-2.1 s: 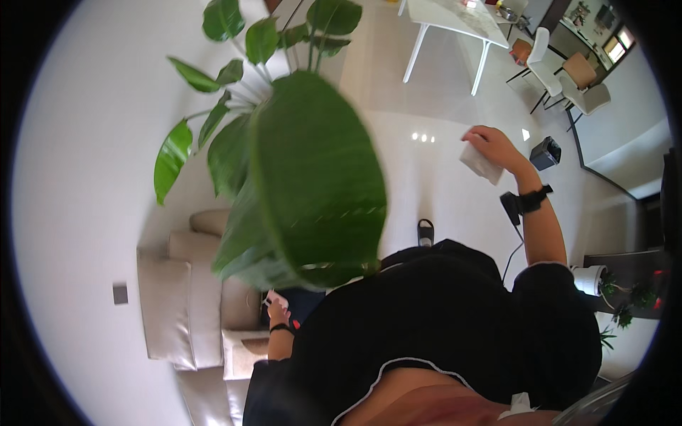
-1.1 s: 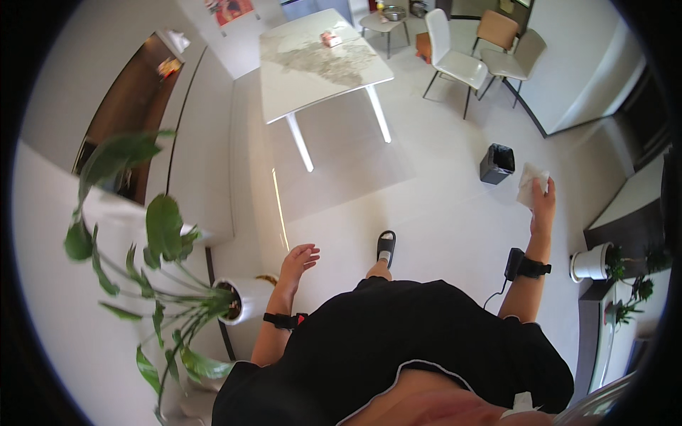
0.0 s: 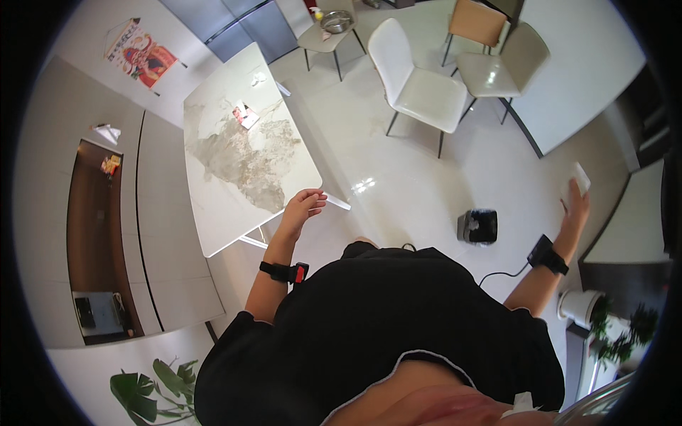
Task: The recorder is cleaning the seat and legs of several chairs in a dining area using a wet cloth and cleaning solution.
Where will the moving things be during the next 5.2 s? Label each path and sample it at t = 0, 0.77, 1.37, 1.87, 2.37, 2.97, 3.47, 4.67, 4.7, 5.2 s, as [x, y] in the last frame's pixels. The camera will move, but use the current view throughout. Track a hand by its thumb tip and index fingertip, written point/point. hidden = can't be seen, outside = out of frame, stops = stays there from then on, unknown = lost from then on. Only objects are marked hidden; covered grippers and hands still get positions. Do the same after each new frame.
white cleaning sponge: [575, 183] [511, 67] [415, 15] [419, 41] [402, 25] [383, 8] outside outside outside [367, 5]
crumpled white tissue: [257, 79] [257, 79] [257, 79] [257, 79] [259, 88] [262, 98] [247, 84] outside outside [372, 19]
left hand: [315, 192]/[322, 190] [323, 74]/[328, 75] [282, 52]/[286, 53] [274, 59]/[278, 61] [264, 81]/[260, 78] [262, 96]/[258, 98] [246, 80]/[244, 83] outside outside [381, 12]/[382, 18]
right hand: [574, 178]/[576, 178] [508, 59]/[515, 63] [411, 11]/[420, 9] [411, 41]/[419, 42] [417, 41]/[420, 44] [375, 8]/[382, 7] outside outside outside [363, 8]/outside

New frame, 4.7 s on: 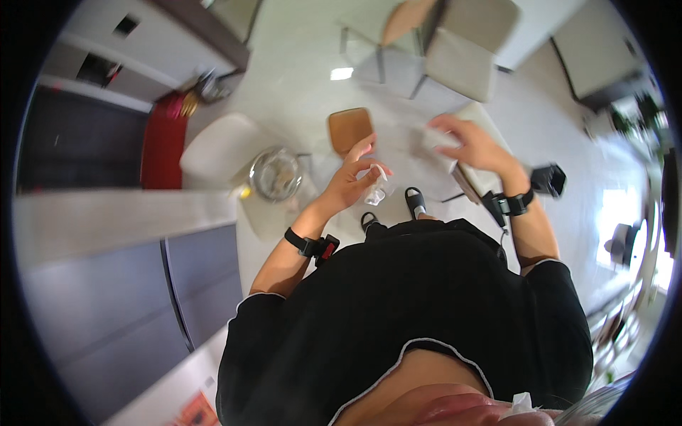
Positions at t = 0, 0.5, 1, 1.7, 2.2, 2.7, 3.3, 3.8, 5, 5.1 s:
white cleaning sponge: [440, 147] [551, 216] [558, 216] [529, 153] [540, 166] [544, 184] [551, 196] [520, 139] [526, 142] [536, 161]
crumpled white tissue: [376, 186] [524, 205] [579, 216] [612, 270] [577, 188] hidden hidden hidden hidden hidden
left hand: [377, 165]/[383, 167] [542, 195]/[540, 197] [562, 212]/[561, 206] [531, 146]/[527, 139] [544, 159]/[537, 151] [547, 184]/[539, 167] [551, 198]/[535, 179] [391, 279]/[389, 270] [320, 130]/[326, 127] [326, 115]/[333, 114]
right hand: [443, 148]/[433, 122] [539, 219]/[559, 189] [588, 219]/[592, 211] [614, 269]/[613, 264] [601, 205]/[600, 198] [588, 172]/[586, 166] [555, 205]/[552, 189] [515, 126]/[508, 126] [525, 120]/[522, 128] [539, 140]/[536, 147]

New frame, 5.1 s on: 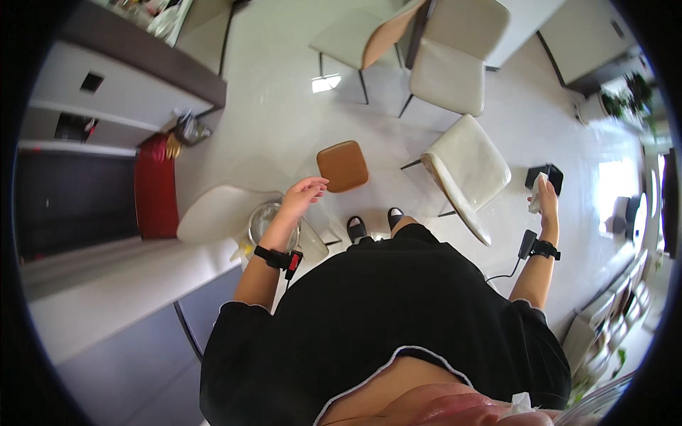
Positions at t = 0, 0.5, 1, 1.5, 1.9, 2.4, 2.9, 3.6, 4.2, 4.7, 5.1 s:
white cleaning sponge: [537, 193] [555, 251] [541, 284] [470, 291] [450, 289] [402, 332] [267, 283] [273, 262] [261, 267] [261, 270] [267, 301]
left hand: [318, 183]/[325, 179] [244, 88]/[249, 87] [486, 123]/[492, 133] [424, 177]/[449, 199] [425, 173]/[448, 200] [443, 203]/[468, 215] [445, 206]/[469, 219] [445, 208]/[470, 221] [445, 209]/[468, 222] [446, 208]/[470, 221] [442, 212]/[464, 223]
right hand: [541, 173]/[537, 176] [568, 241]/[563, 242] [556, 275]/[550, 280] [480, 289]/[478, 296] [459, 291]/[461, 294] [403, 329]/[404, 337] [272, 288]/[263, 292] [276, 258]/[272, 271] [262, 281]/[264, 271] [262, 286]/[264, 277] [274, 314]/[273, 316]

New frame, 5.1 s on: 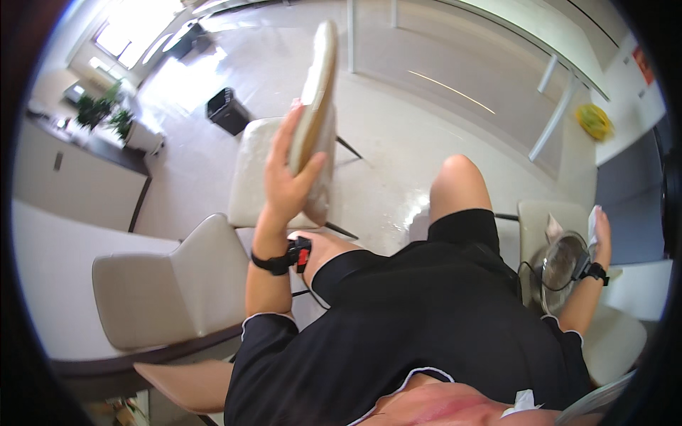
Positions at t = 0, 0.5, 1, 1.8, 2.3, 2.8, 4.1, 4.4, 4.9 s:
white cleaning sponge: [594, 225] [382, 52] [341, 44] [328, 58] [325, 69] [319, 111] [324, 147] [326, 140] [330, 153]
left hand: [321, 152]/[300, 105] [259, 271]/[245, 237] [165, 359]/[144, 327] [315, 127]/[297, 97] [309, 120]/[292, 94] [304, 121]/[282, 95] [317, 99]/[305, 76] [310, 100]/[302, 77] [309, 101]/[300, 78]
right hand: [598, 202]/[596, 201] [375, 39]/[382, 20] [324, 39]/[330, 33] [332, 54]/[332, 41] [330, 67]/[332, 53] [320, 125]/[324, 101] [325, 157]/[330, 143] [327, 158]/[332, 132] [331, 169]/[331, 148]

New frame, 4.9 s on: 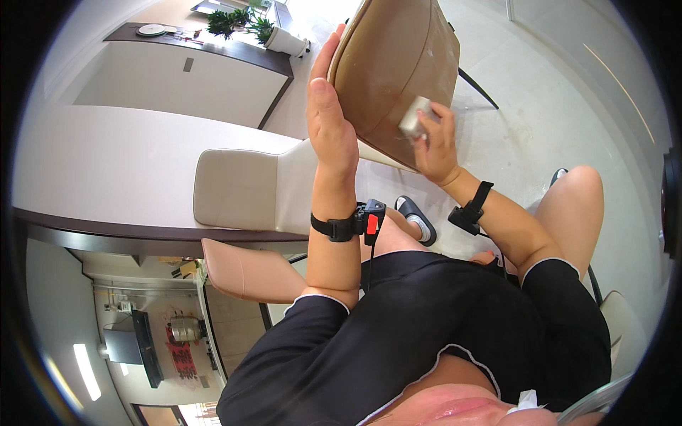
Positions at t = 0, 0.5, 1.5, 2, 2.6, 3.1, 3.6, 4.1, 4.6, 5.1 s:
white cleaning sponge: [417, 117] [438, 137] [384, 130] [418, 152] [405, 162] [410, 110] [412, 56] [455, 61] [468, 63] [467, 45]
left hand: [309, 78]/[332, 33] [311, 80]/[332, 32] [310, 73]/[333, 32] [315, 77]/[334, 32] [315, 73]/[337, 33] [378, 77]/[341, 38] [354, 108]/[321, 72] [322, 150]/[291, 110] [334, 121]/[305, 61] [342, 124]/[316, 75]
right hand: [417, 135]/[414, 112] [444, 147]/[436, 134] [388, 149]/[383, 121] [423, 159]/[413, 155] [410, 166]/[400, 161] [413, 118]/[408, 108] [409, 83]/[423, 49] [452, 72]/[460, 53] [466, 60]/[475, 56] [464, 38]/[471, 37]

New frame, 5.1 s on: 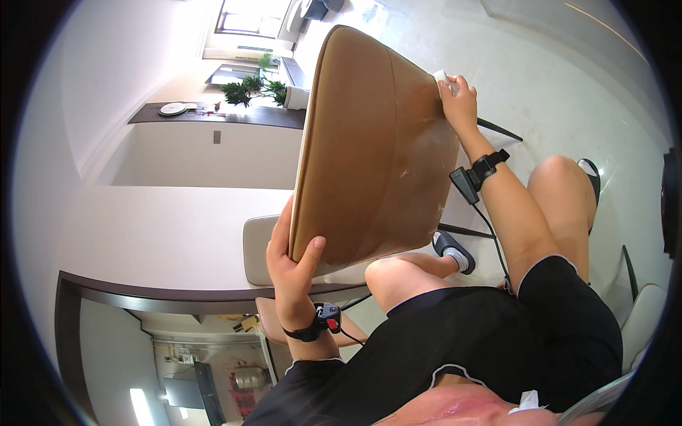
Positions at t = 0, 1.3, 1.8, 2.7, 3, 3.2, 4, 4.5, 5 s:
white cleaning sponge: [443, 82] [394, 92] [437, 85] [424, 82] [462, 99] [436, 85] [463, 126] [463, 130] [452, 155]
left hand: [322, 233]/[295, 192] [317, 234]/[290, 195] [316, 235]/[289, 196] [306, 245]/[280, 204] [307, 242]/[282, 202] [304, 243]/[282, 203] [305, 240]/[283, 201] [303, 238]/[282, 202] [296, 241]/[275, 207]
right hand: [437, 77]/[444, 71] [402, 110]/[401, 91] [435, 93]/[439, 80] [427, 89]/[431, 78] [459, 101]/[465, 97] [437, 89]/[445, 80] [465, 112]/[465, 115] [464, 120]/[466, 122] [455, 133]/[442, 140]

